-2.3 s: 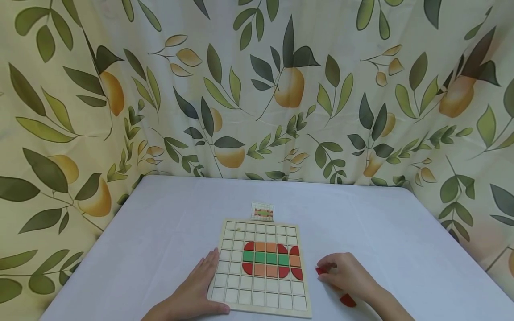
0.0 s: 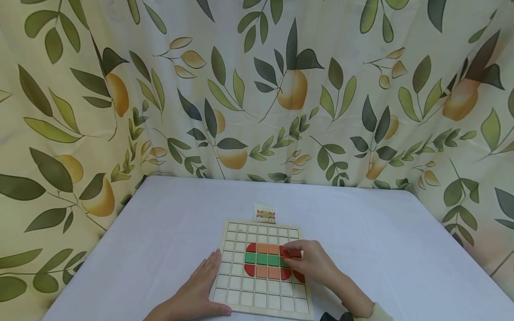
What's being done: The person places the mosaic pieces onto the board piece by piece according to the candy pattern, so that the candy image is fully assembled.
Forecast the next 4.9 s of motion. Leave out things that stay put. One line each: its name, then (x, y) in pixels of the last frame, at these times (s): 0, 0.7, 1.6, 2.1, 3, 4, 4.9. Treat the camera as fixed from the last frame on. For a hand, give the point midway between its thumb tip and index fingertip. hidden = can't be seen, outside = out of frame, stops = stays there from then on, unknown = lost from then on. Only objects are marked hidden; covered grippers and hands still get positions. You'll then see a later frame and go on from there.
red quarter-circle mosaic piece: (286, 253) (268, 247) (248, 244) (244, 244) (239, 245) stops
right hand: (291, 255) (272, 247) (251, 245) (248, 244) (244, 245) (266, 262) (309, 273)

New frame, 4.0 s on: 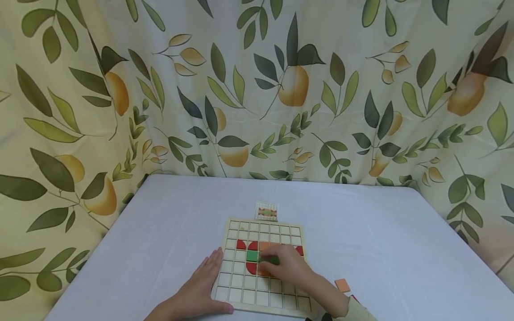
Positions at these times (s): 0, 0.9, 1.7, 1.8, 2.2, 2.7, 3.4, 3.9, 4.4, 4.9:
orange square mosaic piece: (342, 285) (342, 285) (342, 285) (342, 285) (341, 286) (338, 282) (336, 280) (324, 275) (310, 269) (293, 259)
right hand: (268, 260) (311, 271) (341, 276) (343, 278) (346, 286) (340, 281) (342, 282) (332, 275) (316, 267) (296, 259)

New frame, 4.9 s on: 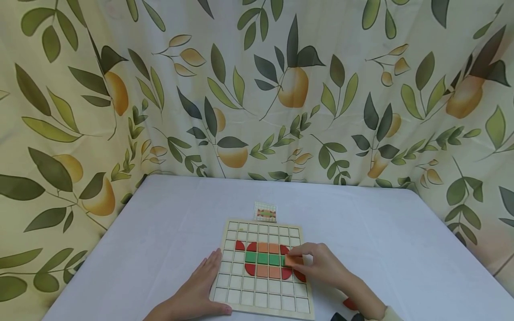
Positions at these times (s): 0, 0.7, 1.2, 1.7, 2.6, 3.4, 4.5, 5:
orange square mosaic piece: (292, 260) (266, 254) (250, 251) (243, 254) stops
right hand: (295, 260) (272, 254) (257, 252) (250, 256) (246, 257) (250, 257) (306, 262) (333, 279)

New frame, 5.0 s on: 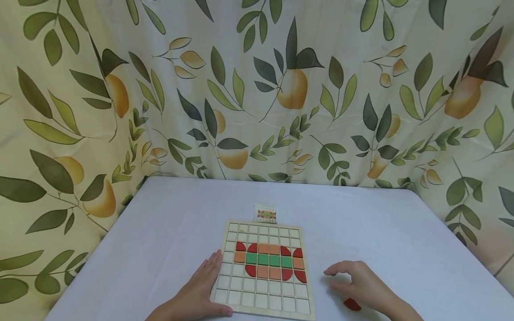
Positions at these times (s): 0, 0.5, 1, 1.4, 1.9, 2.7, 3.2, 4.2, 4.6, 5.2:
red quarter-circle mosaic piece: (352, 304) (352, 304) (351, 303) (343, 286) (339, 281) (328, 279) (310, 274) (274, 269) (258, 267) (244, 270)
right hand: (333, 280) (353, 303) (355, 302) (348, 286) (343, 280) (333, 277) (314, 272) (280, 267) (264, 266) (250, 270)

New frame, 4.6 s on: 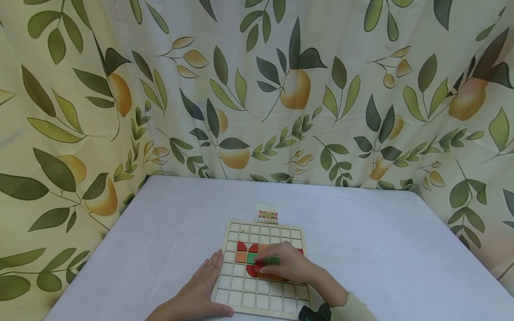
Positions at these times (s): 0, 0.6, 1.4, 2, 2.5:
red quarter-circle mosaic piece: (259, 267) (245, 270) (239, 270) stops
right hand: (265, 266) (251, 270) (247, 269) (245, 269) (264, 271)

